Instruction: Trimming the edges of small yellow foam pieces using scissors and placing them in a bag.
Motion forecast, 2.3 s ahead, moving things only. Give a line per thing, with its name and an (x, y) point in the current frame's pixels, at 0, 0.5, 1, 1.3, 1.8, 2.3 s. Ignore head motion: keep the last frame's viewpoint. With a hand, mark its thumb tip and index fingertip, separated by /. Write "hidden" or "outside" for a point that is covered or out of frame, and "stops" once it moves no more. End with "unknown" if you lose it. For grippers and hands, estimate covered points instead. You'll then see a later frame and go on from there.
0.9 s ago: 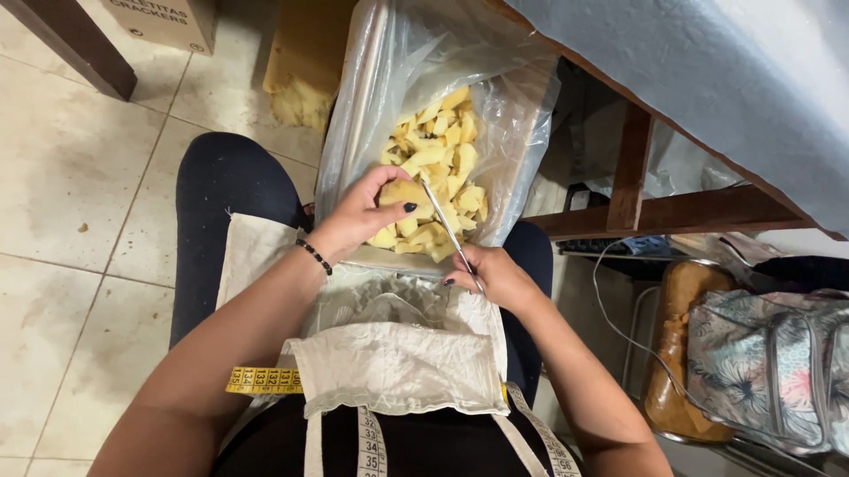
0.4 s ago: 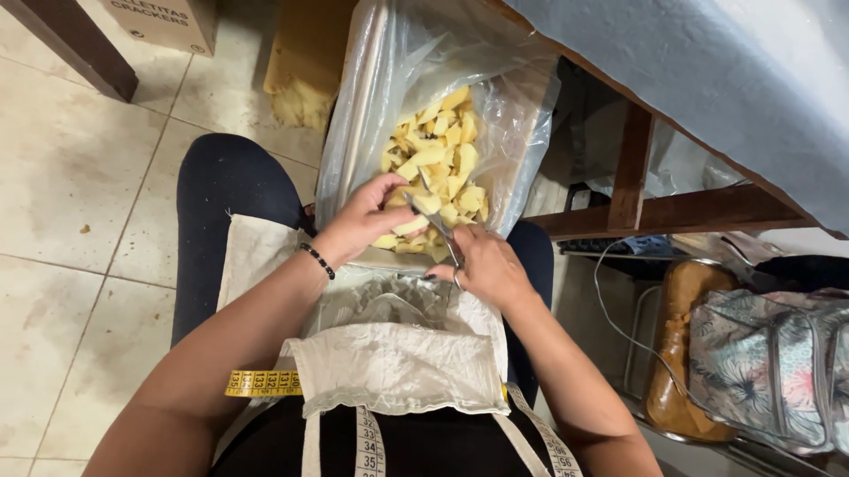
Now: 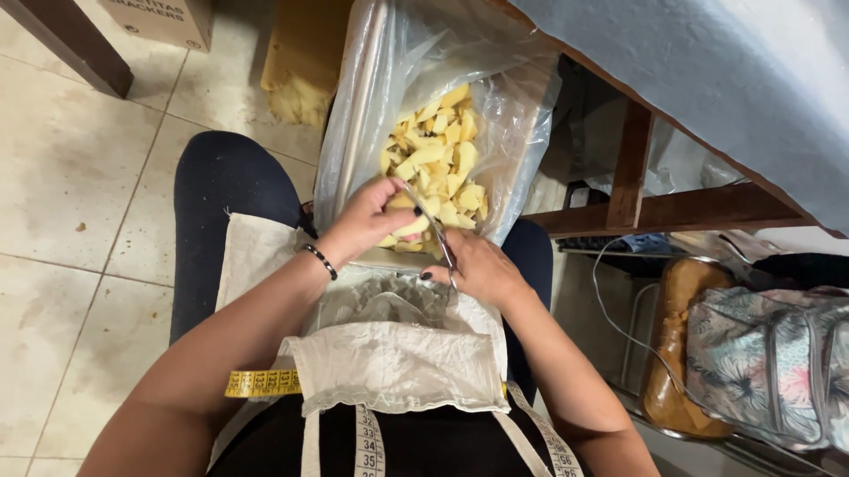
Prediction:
metal scissors: (436, 232) (438, 233) (469, 229) (476, 243) (437, 233) (438, 236)
palm-sized yellow foam piece: (406, 215) (402, 204) (412, 191) (413, 187) (409, 198) (407, 194)
left hand: (418, 214)/(417, 192) (415, 212)/(413, 183) (410, 192)/(409, 163) (412, 198)/(412, 157) (420, 215)/(412, 166) (409, 213)/(408, 168)
right hand: (423, 273)/(446, 255) (426, 274)/(448, 266) (452, 276)/(460, 272) (461, 279)/(459, 270) (419, 276)/(434, 266) (418, 270)/(435, 279)

